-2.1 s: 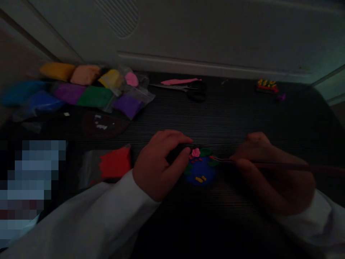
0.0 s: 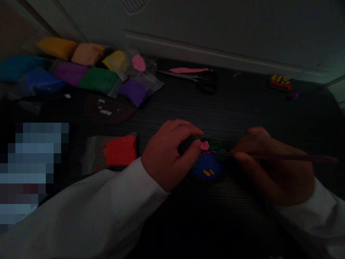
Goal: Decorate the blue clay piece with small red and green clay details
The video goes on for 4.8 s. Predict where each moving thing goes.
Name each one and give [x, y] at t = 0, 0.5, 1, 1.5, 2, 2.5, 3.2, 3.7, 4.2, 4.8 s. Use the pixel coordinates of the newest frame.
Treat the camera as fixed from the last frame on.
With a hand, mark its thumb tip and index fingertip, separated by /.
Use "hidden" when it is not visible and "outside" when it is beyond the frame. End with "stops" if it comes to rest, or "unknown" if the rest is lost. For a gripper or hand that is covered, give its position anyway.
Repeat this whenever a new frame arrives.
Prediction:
pink tweezers: [273, 157] [272, 153] [263, 156] [261, 155] [261, 154] [261, 154] [266, 149] [252, 147] [244, 146] [236, 156]
right hand: [237, 159]/[233, 159] [241, 158]/[238, 158] [236, 160]/[232, 159] [235, 160]/[231, 158] [233, 159]/[228, 157] [237, 158]/[233, 158] [244, 156]/[240, 158] unknown

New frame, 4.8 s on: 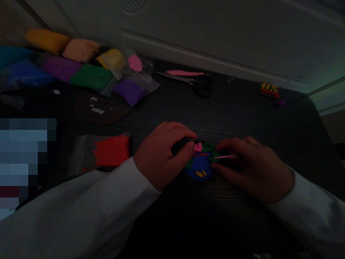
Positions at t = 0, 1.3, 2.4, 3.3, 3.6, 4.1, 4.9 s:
pink tweezers: [227, 158] [226, 160] [243, 152] [311, 144] [236, 164] [234, 159] [229, 158]
notched green clay lily pad: [215, 156] [215, 157] [219, 157] [227, 141] stops
right hand: [218, 166]/[217, 153] [217, 165]/[216, 153] [225, 158]/[223, 158] [253, 143]/[244, 140] [219, 161]/[218, 156] [222, 157]/[218, 154] [222, 158]/[216, 155]

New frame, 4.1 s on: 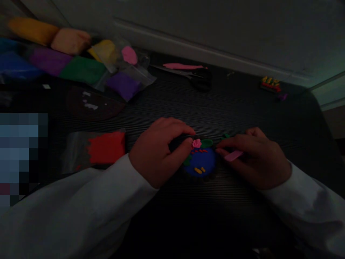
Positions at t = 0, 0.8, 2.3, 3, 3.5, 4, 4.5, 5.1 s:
pink tweezers: [233, 155] [228, 155] [227, 150] [280, 150] [277, 149] [266, 171] stops
right hand: [221, 154]/[217, 150] [221, 154]/[215, 151] [219, 151]/[214, 148] [311, 120]/[263, 143] [251, 154]/[247, 146] [239, 172]/[232, 167] [234, 171]/[228, 169] [233, 170]/[227, 167]

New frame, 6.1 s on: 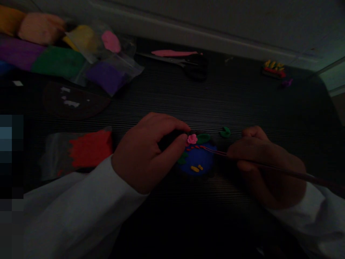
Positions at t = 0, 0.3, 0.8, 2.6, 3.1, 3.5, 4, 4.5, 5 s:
pink tweezers: [270, 168] [270, 168] [270, 173] [276, 152] [300, 120] [300, 126] [277, 146] [267, 146] [269, 148]
right hand: [237, 167]/[229, 164] [236, 165]/[228, 162] [232, 168]/[227, 165] [242, 157]/[235, 150] [287, 121]/[289, 114] [292, 123]/[273, 125] [231, 150]/[229, 148] [224, 148]/[225, 145] [226, 152]/[225, 150]

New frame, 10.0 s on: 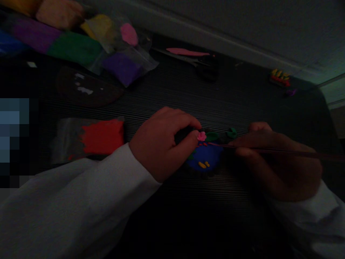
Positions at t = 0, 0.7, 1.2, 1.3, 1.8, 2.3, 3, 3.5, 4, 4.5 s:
pink tweezers: [278, 152] [278, 151] [275, 149] [274, 149] [274, 149] [271, 149] [279, 147] [278, 150] outside [243, 137]
right hand: [237, 154]/[237, 151] [242, 154]/[242, 147] [240, 152]/[238, 146] [241, 152]/[239, 145] [238, 152]/[238, 144] [238, 152]/[239, 146] [244, 149]/[245, 143] [245, 154]/[246, 148] [318, 124]/[293, 124] [239, 141]/[234, 134]

